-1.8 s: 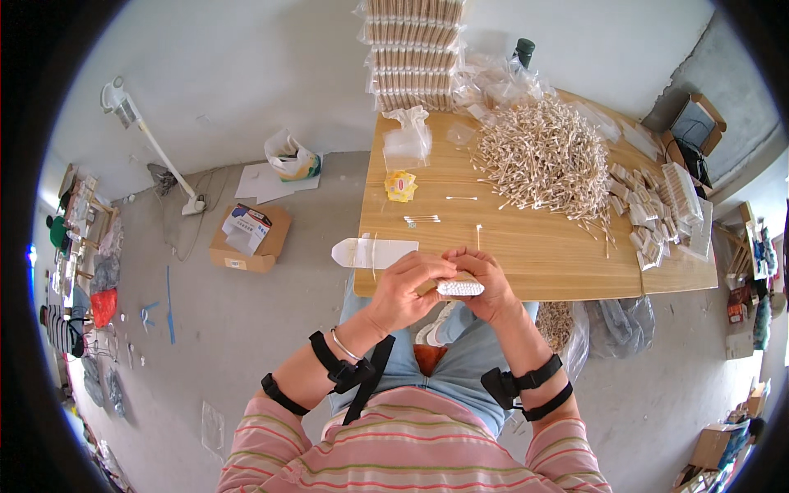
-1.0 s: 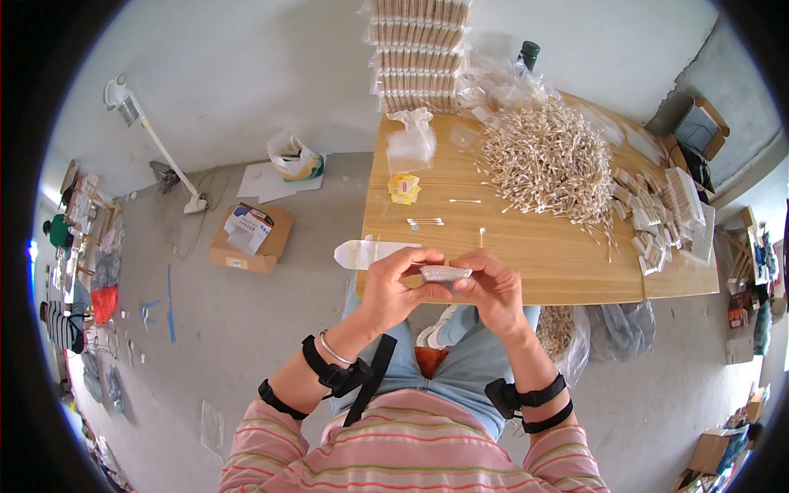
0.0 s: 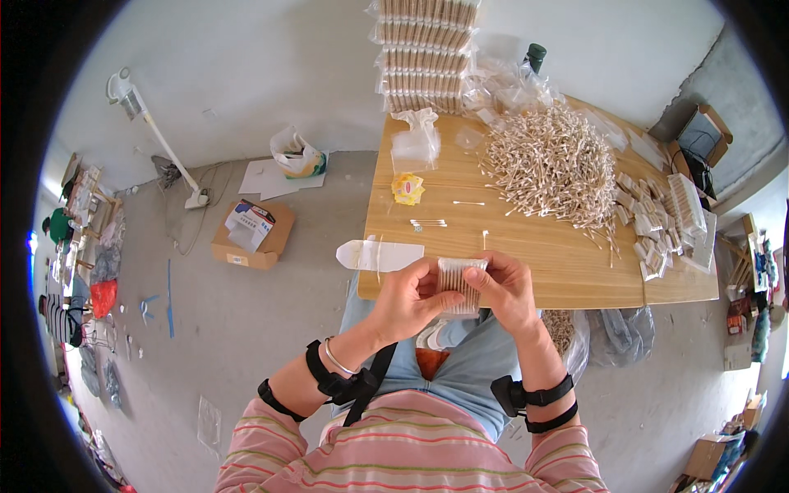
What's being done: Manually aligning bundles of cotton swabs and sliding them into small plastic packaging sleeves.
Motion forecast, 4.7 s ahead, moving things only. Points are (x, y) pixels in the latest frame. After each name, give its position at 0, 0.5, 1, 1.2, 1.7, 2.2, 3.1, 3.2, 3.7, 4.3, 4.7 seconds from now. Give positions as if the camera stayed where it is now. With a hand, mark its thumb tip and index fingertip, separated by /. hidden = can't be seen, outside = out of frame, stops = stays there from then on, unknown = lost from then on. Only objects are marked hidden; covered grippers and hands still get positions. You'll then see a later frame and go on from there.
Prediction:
clear packet of cotton swabs with yellow label: (460, 286) (460, 284) (459, 281) (456, 276) (440, 269) (441, 272) (446, 277) (445, 277) (447, 275) stops
left hand: (457, 296)/(454, 275) (467, 300)/(459, 277) (462, 299)/(459, 274) (458, 297)/(454, 271) (424, 255)/(432, 250) (438, 279)/(439, 264) (445, 281)/(446, 271) (445, 280)/(446, 271) (445, 274)/(448, 275) (450, 277)/(454, 275) (449, 278)/(451, 269)
right hand: (465, 271)/(463, 265) (466, 257)/(464, 266) (465, 258)/(462, 262) (458, 267)/(453, 255) (463, 290)/(451, 276) (453, 271)/(450, 263) (453, 278)/(451, 270) (453, 278)/(451, 270) (454, 275)/(452, 274) (461, 279)/(460, 276) (460, 278)/(460, 269)

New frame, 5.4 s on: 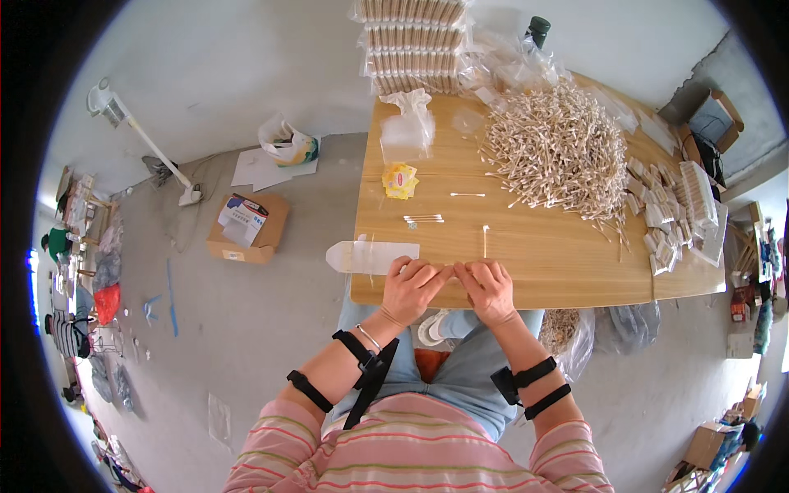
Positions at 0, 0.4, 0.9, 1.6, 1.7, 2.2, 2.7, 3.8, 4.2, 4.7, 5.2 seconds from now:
clear packet of cotton swabs with yellow label: (450, 274) (449, 275) (447, 273) (449, 276) (450, 275) (449, 276) (449, 290) (462, 305) (467, 319) (465, 275) (459, 280)
left hand: (440, 282)/(451, 270) (438, 287)/(448, 271) (446, 277)/(443, 269) (442, 269)/(443, 271) (441, 269)/(443, 269) (435, 277)/(444, 272) (439, 271)/(437, 265) (439, 275)/(443, 275) (457, 327)/(466, 322) (449, 306)/(442, 264) (429, 275)/(442, 267)
right hand: (470, 282)/(461, 264) (462, 286)/(456, 270) (453, 278)/(456, 267) (455, 270)/(456, 272) (456, 270)/(456, 271) (465, 278)/(459, 270) (460, 279)/(460, 274) (469, 271)/(462, 277) (471, 277)/(464, 283) (497, 254)/(487, 264) (498, 270)/(490, 283)

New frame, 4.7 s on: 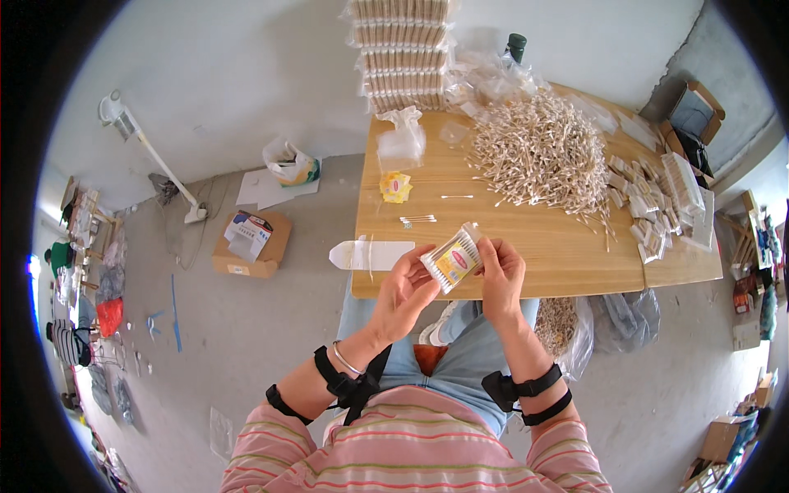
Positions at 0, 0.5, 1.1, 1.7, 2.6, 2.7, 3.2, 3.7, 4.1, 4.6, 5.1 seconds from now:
clear packet of cotton swabs with yellow label: (452, 259) (446, 261) (449, 257) (447, 294) (455, 305) (459, 304) (456, 310) (435, 282) (444, 285) (453, 287) (451, 294)
left hand: (439, 284)/(431, 249) (419, 256)/(431, 252) (429, 258)/(435, 245) (456, 310)/(458, 284) (457, 319)/(471, 293) (457, 316)/(470, 291) (464, 330)/(472, 283) (453, 299)/(449, 270) (444, 297)/(433, 276) (449, 298)/(438, 276) (445, 304)/(442, 280)
right hand: (481, 240)/(473, 251) (481, 250)/(476, 264) (485, 243)/(475, 253) (446, 272)/(437, 278) (447, 275)/(431, 283) (450, 274)/(436, 284) (448, 271)/(428, 276) (449, 293)/(444, 268) (449, 298)/(449, 276) (450, 298)/(455, 279) (457, 290)/(455, 282)

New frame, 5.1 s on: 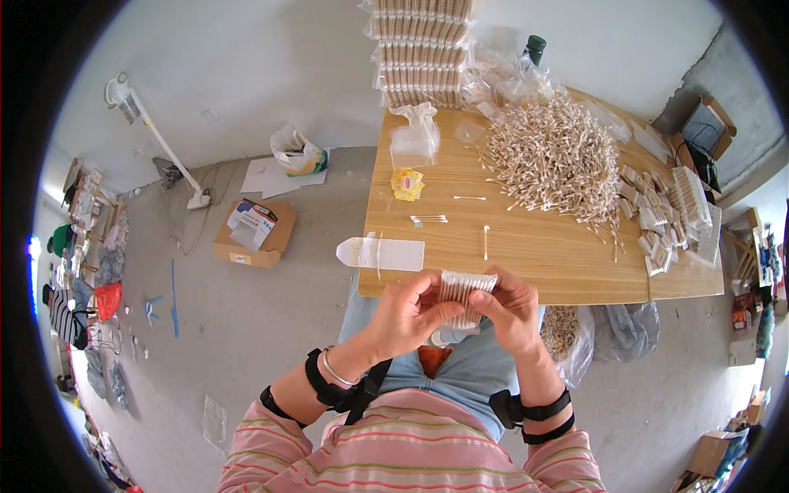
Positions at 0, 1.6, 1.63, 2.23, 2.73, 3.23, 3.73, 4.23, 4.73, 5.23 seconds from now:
clear packet of cotton swabs with yellow label: (464, 299) (445, 263) (447, 266) (439, 279) (441, 269) (438, 265) (535, 247) hidden hidden hidden
left hand: (457, 310)/(455, 285) (439, 268)/(443, 261) (440, 270)/(442, 259) (435, 283)/(438, 264) (434, 272)/(440, 269) (425, 275)/(435, 265) (396, 271)/(389, 243) (403, 257)/(399, 244) (413, 261)/(407, 246) (414, 264)/(409, 248)
right hand: (470, 296)/(468, 288) (474, 276)/(468, 258) (477, 273)/(475, 253) (450, 281)/(448, 268) (446, 271)/(447, 270) (453, 276)/(448, 263) (555, 252)/(549, 256) (518, 228)/(514, 228) (429, 164)/(423, 142) (468, 154)/(473, 143)

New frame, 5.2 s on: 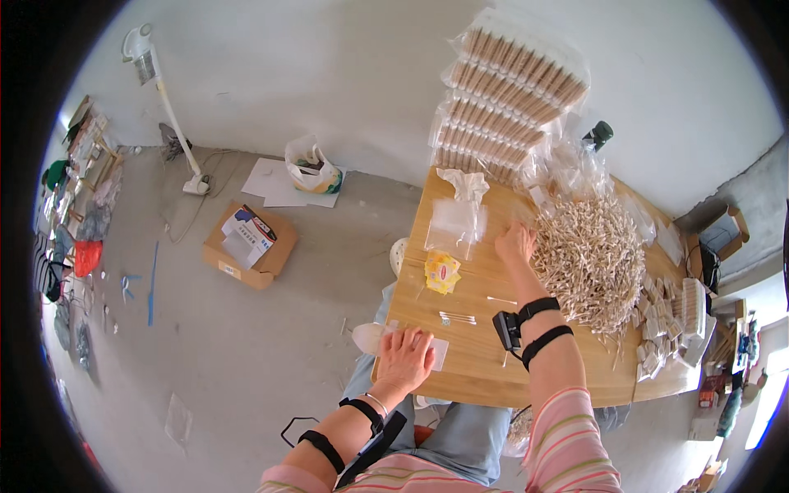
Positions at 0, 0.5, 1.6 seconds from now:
small empty clear plastic sleeve: (520, 217) (418, 323) (400, 379)
left hand: (430, 351)/(429, 335) (425, 336)/(414, 319) (385, 339)/(384, 343)
right hand: (505, 236)/(511, 224) (423, 338)/(427, 315) (411, 331)/(409, 332)

